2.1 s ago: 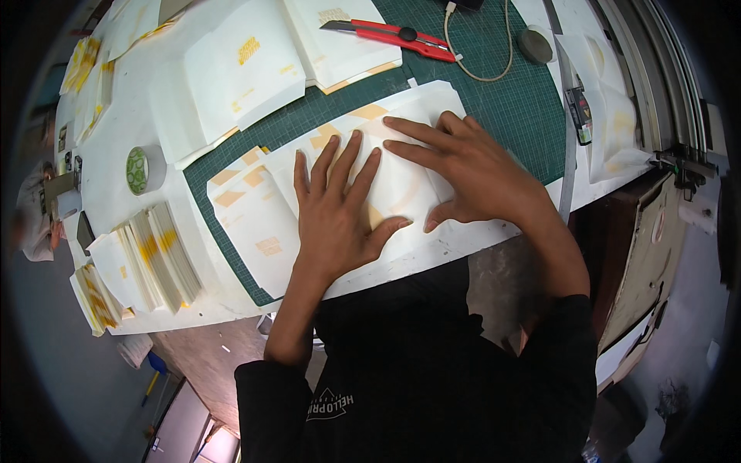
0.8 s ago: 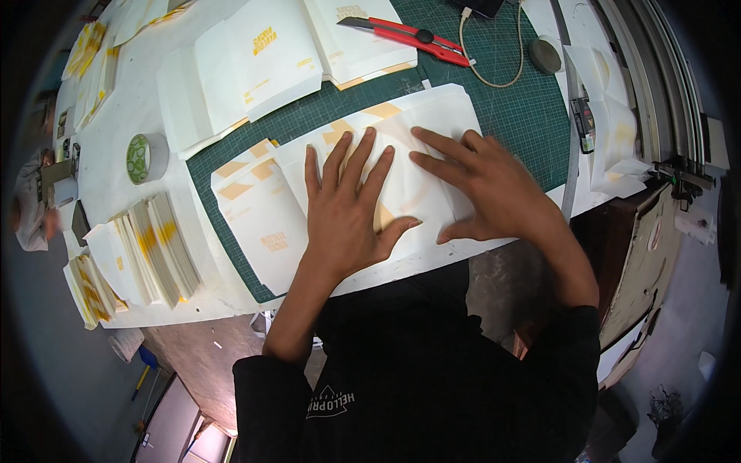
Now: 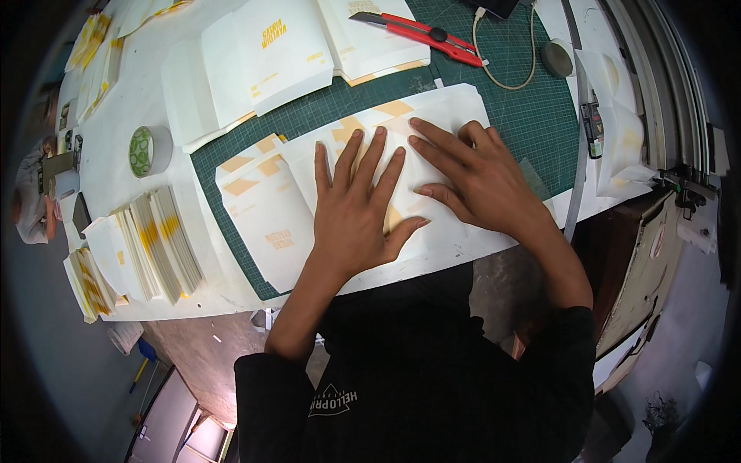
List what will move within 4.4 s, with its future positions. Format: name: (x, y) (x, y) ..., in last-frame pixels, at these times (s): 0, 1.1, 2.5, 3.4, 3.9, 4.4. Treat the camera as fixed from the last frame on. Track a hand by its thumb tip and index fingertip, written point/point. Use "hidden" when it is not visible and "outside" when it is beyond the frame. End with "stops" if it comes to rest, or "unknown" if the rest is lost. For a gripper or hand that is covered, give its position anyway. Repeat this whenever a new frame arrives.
white paper sheet with yellow ring logo: (408, 176) hidden (418, 177) (406, 181) (411, 180) (387, 187)
translucent plastic scraper: (534, 179) (534, 179) (525, 186) (451, 173) (530, 179) (541, 191)

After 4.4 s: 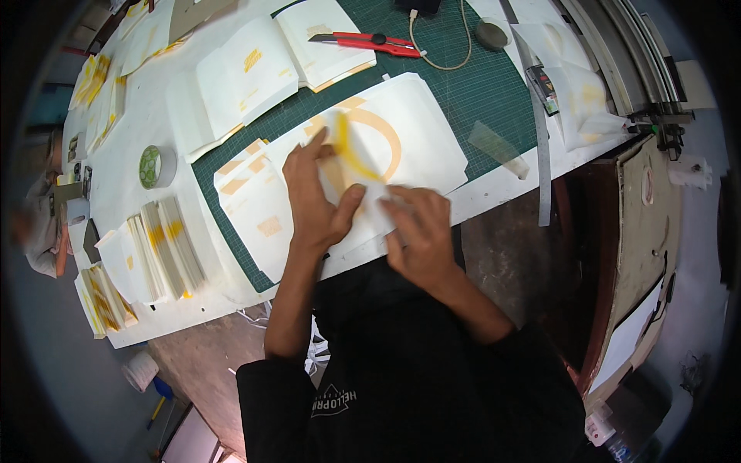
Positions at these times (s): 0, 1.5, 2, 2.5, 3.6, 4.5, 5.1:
white paper sheet with yellow ring logo: (353, 168) (369, 168) (370, 170) (380, 165) (364, 158) (374, 165) (374, 164)
left hand: (362, 179)/(327, 132) (346, 169)/(347, 153) (348, 169)/(352, 158) (351, 169)/(350, 152) (378, 184)/(368, 159) (390, 195)/(366, 156) (390, 195)/(366, 157)
right hand: (379, 226)/(389, 202) (481, 182)/(482, 180) (484, 183)/(483, 178) (473, 152)/(483, 152) (404, 192)/(398, 179) (421, 200)/(403, 165) (424, 202)/(406, 166)

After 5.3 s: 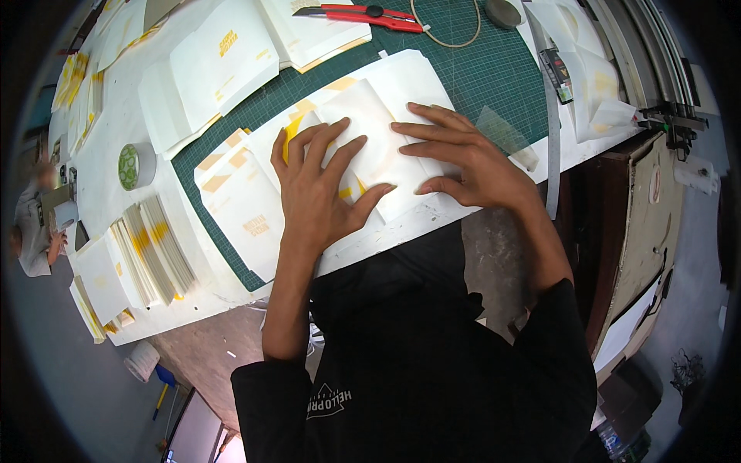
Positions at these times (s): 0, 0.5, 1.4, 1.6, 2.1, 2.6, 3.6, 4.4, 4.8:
white paper sheet with yellow ring logo: (370, 153) (371, 154) (369, 160) (359, 156) (341, 173) (354, 149) (371, 156) (371, 154) (355, 167)
left hand: (388, 185)/(361, 143) (388, 186)/(361, 144) (387, 185)/(359, 142) (381, 180)/(351, 132) (366, 209)/(339, 189) (360, 191)/(342, 195) (374, 185)/(359, 177) (376, 187)/(360, 175) (365, 184)/(338, 141)

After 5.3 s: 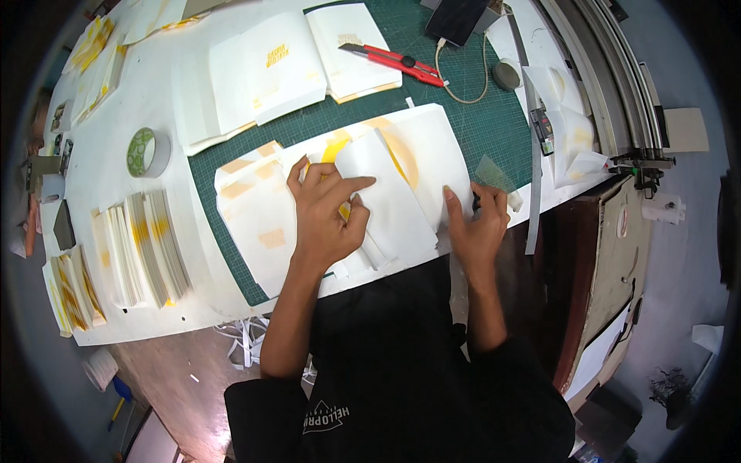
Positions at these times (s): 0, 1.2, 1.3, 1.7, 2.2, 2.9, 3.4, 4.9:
white paper sheet with yellow ring logo: (382, 199) (371, 191) (377, 192) (373, 195) (370, 196) (368, 185) (379, 181) (361, 184)
left hand: (354, 203)/(371, 183) (271, 203)/(263, 152) (270, 191)/(272, 151) (313, 172)/(310, 158) (345, 191)/(311, 138) (288, 188)/(269, 150) (392, 216)/(391, 186) (386, 225)/(377, 194)
right hand: (450, 195)/(471, 186) (470, 199)/(483, 181) (453, 219)/(491, 192) (403, 230)/(421, 203) (389, 260)/(388, 242) (410, 220)/(419, 201) (440, 217)/(474, 180) (402, 227)/(415, 208)

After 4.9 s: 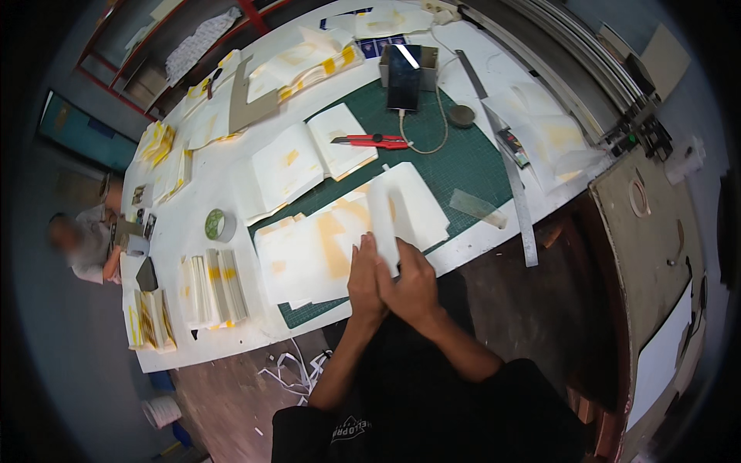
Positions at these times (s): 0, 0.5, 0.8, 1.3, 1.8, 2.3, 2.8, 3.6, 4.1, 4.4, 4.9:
white paper sheet with yellow ring logo: (353, 231) (354, 237) (325, 241) (242, 273) (231, 197) (274, 137) (165, 171) (179, 113) (291, 163) stops
creased white paper sheet with yellow print: (280, 170) (280, 170) (280, 170) (280, 170) (308, 156) (305, 152) (290, 165) (287, 156) hidden hidden hidden
red utility knife: (373, 141) (373, 141) (373, 141) (373, 141) (373, 141) (373, 141) (373, 141) (373, 141) (373, 141) (377, 127) (382, 106)
left hand: (386, 263)/(372, 239) (353, 287)/(340, 249) (353, 286)/(332, 255) (239, 310)/(243, 296) (260, 198)/(250, 158) (290, 151)/(290, 150) (151, 184)/(162, 177) (195, 122)/(192, 107) (336, 168)/(329, 145) (341, 173)/(335, 148) (332, 185)/(333, 154)
right hand: (383, 256)/(391, 241) (413, 236)/(413, 228) (360, 265)/(358, 246) (323, 190)/(312, 182) (353, 157)/(358, 161) (352, 152)/(359, 140) (314, 162)/(315, 152) (270, 205)/(299, 156) (289, 217)/(294, 187) (373, 169)/(372, 161) (400, 127)/(410, 120)

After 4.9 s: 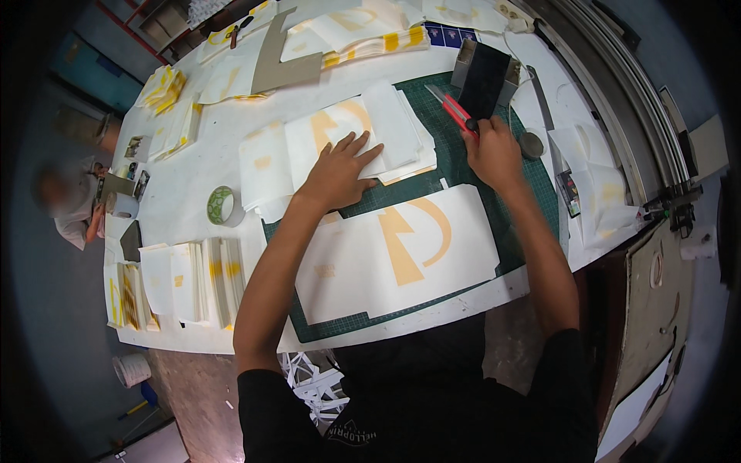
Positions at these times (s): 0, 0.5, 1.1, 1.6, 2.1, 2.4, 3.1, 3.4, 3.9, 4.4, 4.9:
white paper sheet with yellow ring logo: (330, 141) (328, 143) (330, 143) (330, 142) (327, 142) (323, 134) (282, 81) (328, 151) (321, 161) (322, 126) (288, 127)
left hand: (372, 183)/(381, 147) (368, 182)/(379, 149) (372, 180)/(379, 148) (391, 183)/(381, 144) (374, 148)/(366, 144) (352, 136)/(347, 149) (215, 118)/(236, 110) (180, 143)/(255, 163) (251, 163)/(272, 148) (247, 125)/(265, 109) (225, 116)/(244, 92)
right hand: (465, 137)/(477, 132) (433, 124)/(450, 121) (411, 129)/(427, 135) (416, 152)/(431, 146) (413, 147)/(432, 150) (413, 148)/(429, 147) (414, 148)/(429, 147) (411, 147)/(423, 144) (414, 148)/(431, 150) (414, 148)/(431, 152) (414, 138)/(429, 155)

